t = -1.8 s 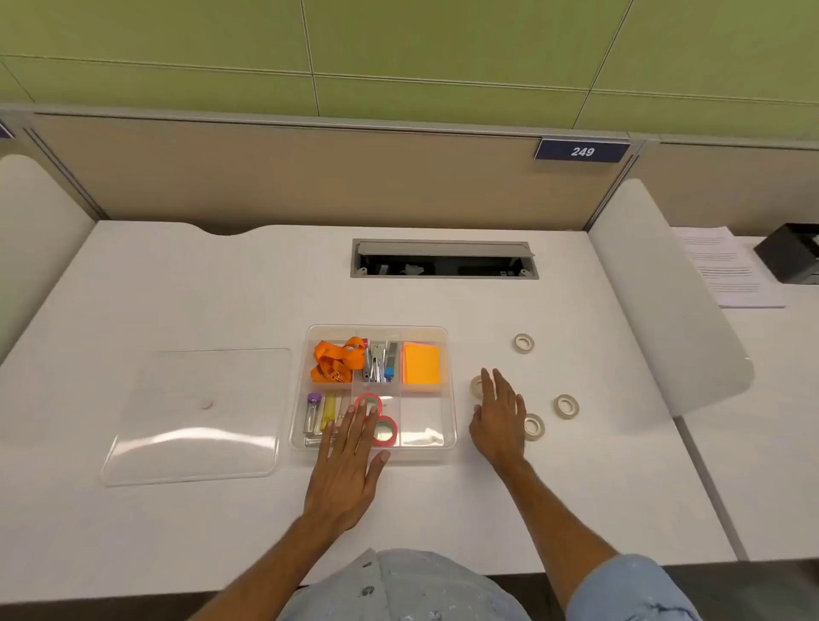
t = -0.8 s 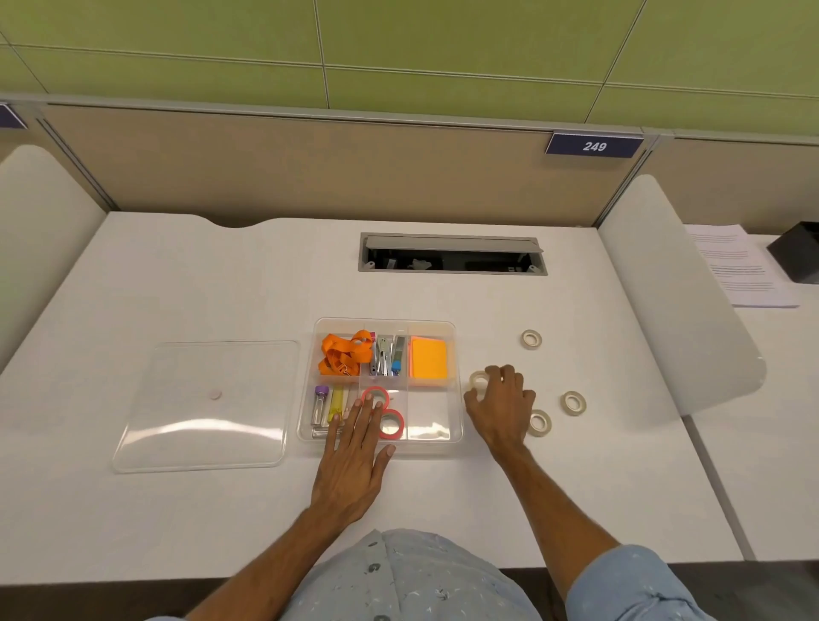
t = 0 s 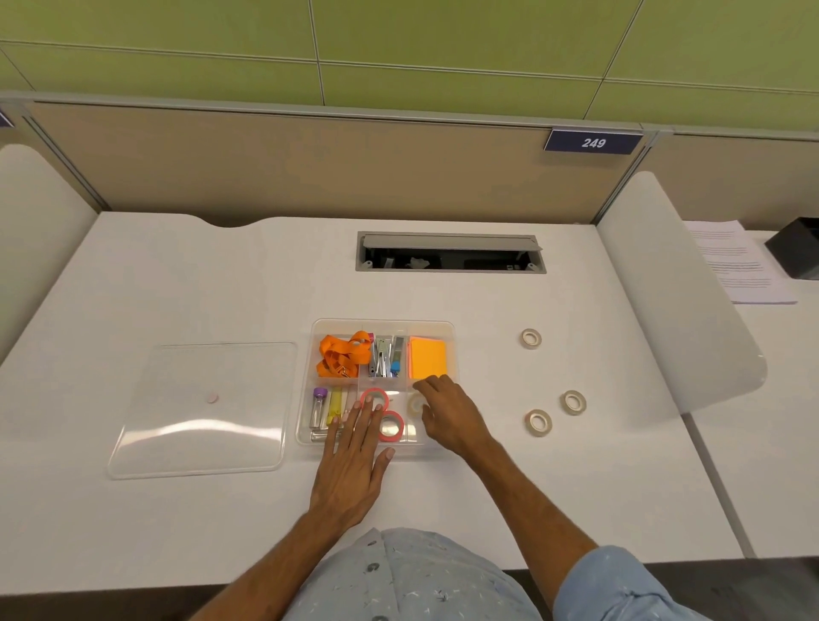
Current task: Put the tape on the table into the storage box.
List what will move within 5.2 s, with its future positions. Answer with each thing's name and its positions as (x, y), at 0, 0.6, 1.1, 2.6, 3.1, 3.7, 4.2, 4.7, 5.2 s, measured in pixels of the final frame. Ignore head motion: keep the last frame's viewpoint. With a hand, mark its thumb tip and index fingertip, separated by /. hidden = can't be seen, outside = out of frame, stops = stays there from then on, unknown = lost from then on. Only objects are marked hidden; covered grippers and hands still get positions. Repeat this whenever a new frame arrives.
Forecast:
small clear tape roll: (537, 421) (512, 412) (493, 404) (432, 432) stops
small clear tape roll: (573, 402) (573, 402) (573, 402) (566, 405) (513, 386) (419, 432) stops
small clear tape roll: (530, 338) (530, 338) (530, 338) (530, 338) (530, 338) (530, 338) (530, 338) (530, 338) (498, 386)
right hand: (425, 410)/(418, 388) (523, 435)/(531, 415) (482, 408)/(487, 388) (559, 432)/(566, 409) (504, 403)/(511, 378) (428, 419)/(434, 403) (509, 385)/(511, 363) (521, 373)/(534, 344) (497, 405)/(503, 396)

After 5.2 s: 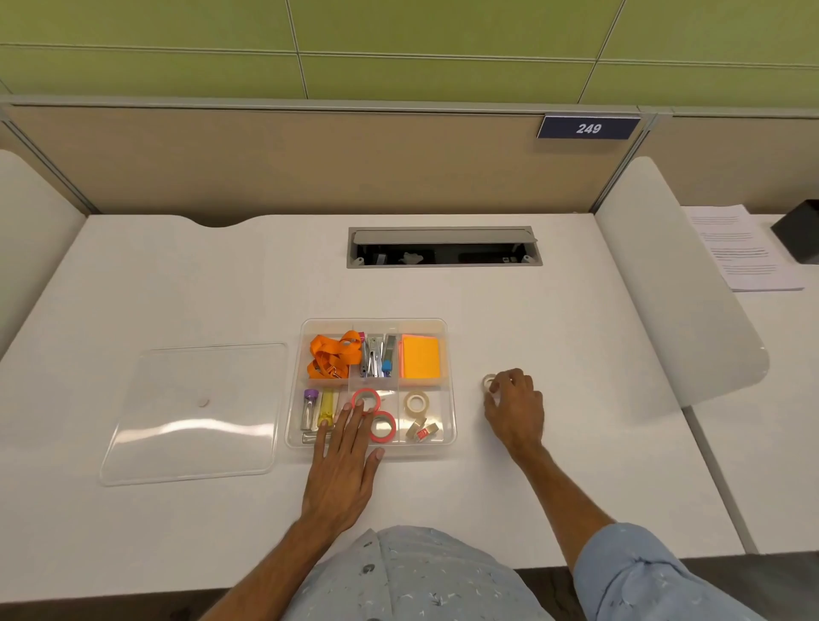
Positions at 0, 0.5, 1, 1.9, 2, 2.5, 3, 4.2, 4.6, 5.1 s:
small clear tape roll: (491, 383) (438, 397) (424, 402) (425, 398) (425, 398) (425, 396) hidden hidden hidden hidden
right hand: (491, 402)/(498, 393) (437, 406)/(442, 385) (445, 407)/(433, 395) (423, 426)/(413, 399) (435, 414)/(424, 393) (435, 422)/(435, 406) (427, 420)/(426, 404) (418, 421)/(425, 412) (414, 412)/(415, 409) (426, 434)/(420, 415)

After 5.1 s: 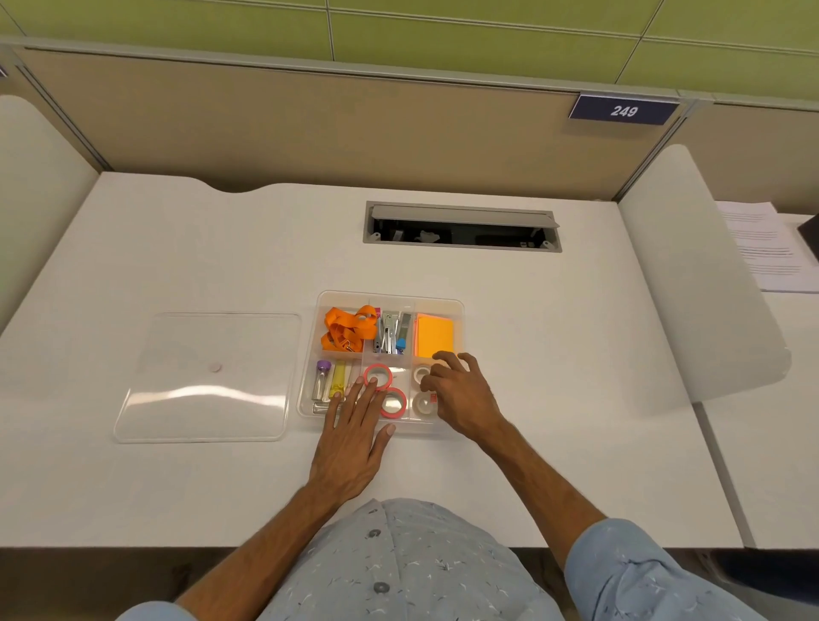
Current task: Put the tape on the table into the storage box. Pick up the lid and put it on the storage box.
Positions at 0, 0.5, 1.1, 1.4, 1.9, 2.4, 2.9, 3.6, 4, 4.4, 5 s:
left hand: (391, 425)/(380, 388) (392, 427)/(382, 388) (391, 426)/(380, 389) (390, 427)/(380, 390) (389, 426)/(380, 390) (389, 426)/(380, 390) (389, 426)/(380, 390) (390, 428)/(380, 391) (391, 427)/(380, 387) (361, 412)/(349, 373) (213, 427)/(190, 393)
right hand: (437, 413)/(432, 394) (434, 402)/(438, 390) (425, 407)/(446, 389) (415, 408)/(435, 389) (417, 409)/(436, 398) (426, 406)/(433, 399) (429, 422)/(430, 402) (428, 401)/(435, 382) (437, 395)/(441, 382) (414, 374)/(406, 352) (264, 417)/(246, 392)

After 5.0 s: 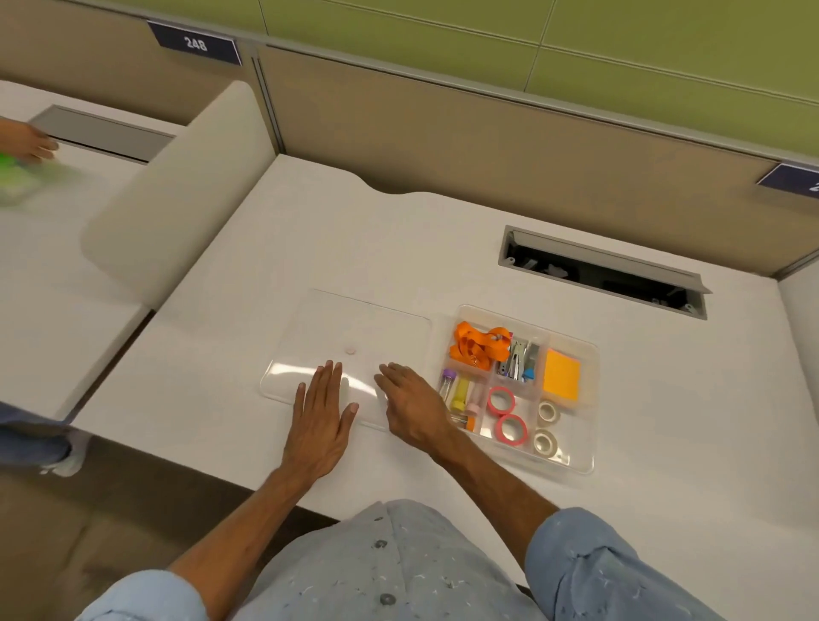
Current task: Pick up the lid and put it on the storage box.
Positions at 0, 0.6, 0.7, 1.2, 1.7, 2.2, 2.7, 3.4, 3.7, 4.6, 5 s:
clear plastic lid: (348, 357) (347, 357) (346, 359) (318, 338) (319, 326) (420, 337) (513, 366) (513, 389) stops
left hand: (350, 406)/(335, 369) (330, 419)/(332, 413) (327, 419)/(331, 413) (301, 370)/(307, 355) (247, 307)/(198, 285) (340, 324)/(345, 308) (423, 362)/(434, 336) (446, 388)/(441, 360) (447, 391)/(437, 359) (494, 405)/(478, 360) (505, 426)/(498, 376)
right hand: (392, 409)/(380, 381) (372, 425)/(377, 416) (369, 429)/(375, 418) (408, 369)/(392, 341) (410, 328)/(399, 330) (520, 329)/(517, 323) (603, 379)/(612, 359) (604, 408)/(611, 391) (600, 401)/(605, 390) (561, 406)/(588, 379) (529, 414)/(562, 376)

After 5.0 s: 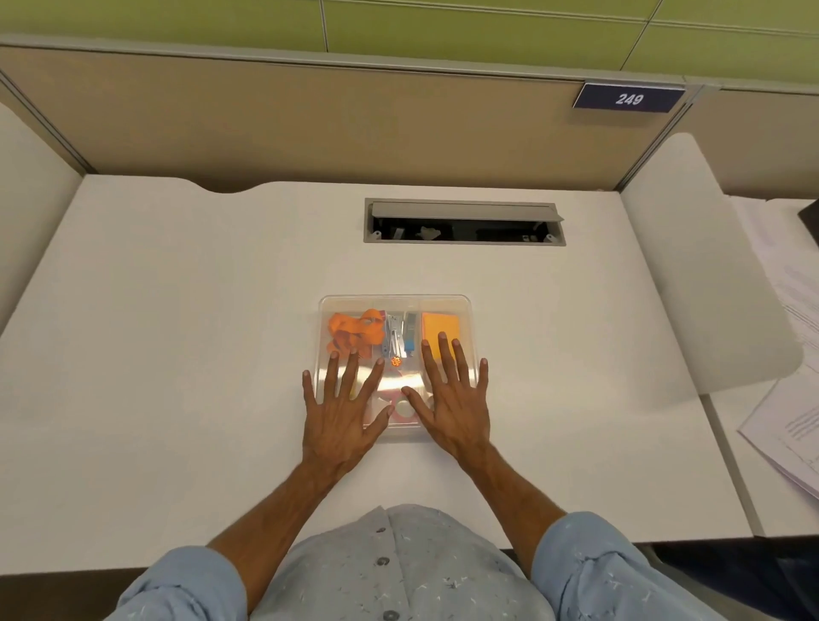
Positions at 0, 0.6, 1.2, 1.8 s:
left hand: (390, 410)/(373, 363) (373, 345)/(356, 311) (364, 330)/(350, 297) (363, 337)/(349, 302)
right hand: (409, 390)/(431, 344) (421, 336)/(437, 306) (428, 323)/(433, 295) (444, 325)/(462, 297)

